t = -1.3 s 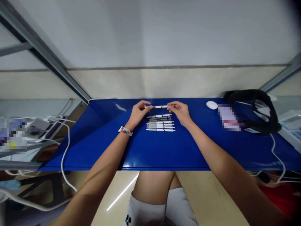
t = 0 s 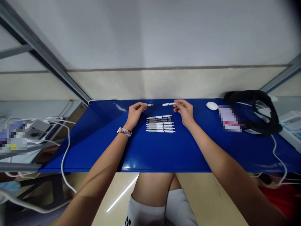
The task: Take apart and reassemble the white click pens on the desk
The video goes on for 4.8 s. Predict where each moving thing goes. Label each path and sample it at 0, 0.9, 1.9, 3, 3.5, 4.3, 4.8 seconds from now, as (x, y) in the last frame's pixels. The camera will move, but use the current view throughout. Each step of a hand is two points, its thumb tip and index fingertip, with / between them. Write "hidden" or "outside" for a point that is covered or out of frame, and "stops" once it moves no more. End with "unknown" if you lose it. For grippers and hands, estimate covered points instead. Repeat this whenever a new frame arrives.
left hand: (147, 104)/(147, 107) (145, 101)/(146, 109) (148, 103)/(148, 111) (151, 107)/(149, 102) (152, 107)/(151, 101) (154, 109)/(154, 108) (153, 108)/(152, 106)
right hand: (175, 103)/(175, 101) (178, 103)/(177, 102) (174, 104)/(173, 103) (169, 106)/(168, 105) (169, 106)/(169, 105) (170, 107)/(170, 106) (174, 103)/(169, 102)

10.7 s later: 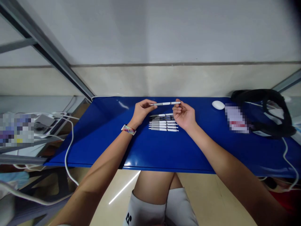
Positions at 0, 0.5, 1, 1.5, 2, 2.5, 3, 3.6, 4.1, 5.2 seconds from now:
white click pen with gray grip: (166, 104) (166, 103) (166, 103) (165, 103) (165, 103) (166, 103) (163, 103) (162, 112) stops
left hand: (158, 107)/(156, 104) (158, 107)/(155, 104) (157, 107)/(155, 103) (157, 106)/(155, 103) (157, 106)/(154, 103) (158, 107)/(156, 104) (155, 105)/(154, 102) (154, 113)/(156, 113) (155, 108)/(157, 109) (154, 106)/(158, 109)
right hand: (180, 101)/(179, 99) (179, 102)/(179, 99) (178, 101)/(178, 99) (179, 99)/(177, 99) (179, 97)/(176, 99) (181, 95)/(178, 100) (174, 103)/(174, 100) (171, 110)/(168, 111) (173, 110)/(169, 110) (170, 112)/(166, 110)

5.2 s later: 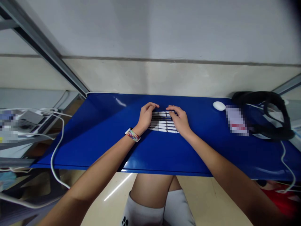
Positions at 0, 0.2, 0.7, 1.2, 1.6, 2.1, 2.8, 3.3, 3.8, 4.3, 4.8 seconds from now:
white click pen with gray grip: (163, 130) (163, 130) (163, 131) (161, 131) (166, 112) (165, 105) stops
left hand: (154, 105)/(158, 109) (154, 105)/(157, 109) (150, 103)/(154, 106) (151, 102)/(155, 105) (163, 107)/(163, 109) (160, 107)/(159, 107) (160, 105)/(155, 110) (158, 104)/(156, 102) (153, 99)/(156, 110) (152, 98)/(151, 110) (154, 101)/(152, 104)
right hand: (170, 112)/(166, 109) (170, 113)/(166, 110) (159, 132)/(158, 136) (159, 133)/(162, 134) (167, 113)/(168, 115) (176, 103)/(177, 104) (175, 105)/(175, 103) stops

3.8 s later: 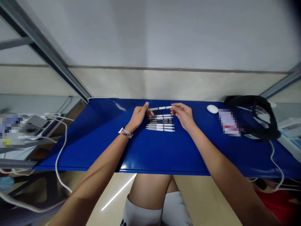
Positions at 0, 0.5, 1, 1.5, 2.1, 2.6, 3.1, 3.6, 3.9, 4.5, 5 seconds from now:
left hand: (150, 103)/(153, 114) (150, 103)/(149, 113) (151, 105)/(150, 108) (151, 105)/(150, 108) (148, 104)/(148, 106) (149, 103)/(148, 109) (148, 102)/(147, 109) (147, 102)/(147, 108) (147, 102)/(147, 109) (152, 104)/(150, 115) (154, 108)/(153, 107)
right hand: (172, 107)/(172, 105) (170, 108)/(170, 106) (171, 107)/(172, 106) (173, 106)/(174, 105) (178, 103)/(179, 105) (178, 103)/(179, 105) (179, 102)/(179, 106) (180, 102)/(181, 106) (181, 102)/(181, 106) (172, 106)/(172, 107) (173, 106)/(173, 107)

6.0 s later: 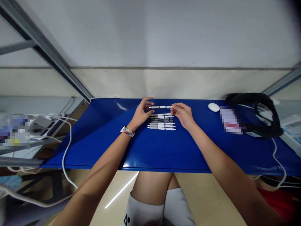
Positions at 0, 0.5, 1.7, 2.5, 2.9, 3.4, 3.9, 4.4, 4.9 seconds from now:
left hand: (156, 110)/(153, 100) (156, 108)/(156, 108) (156, 108)/(154, 105) stops
right hand: (172, 105)/(172, 106) (172, 106)/(173, 106) (178, 102)/(173, 100) (177, 102)/(175, 99) (179, 101)/(174, 99) (177, 102)/(175, 100) stops

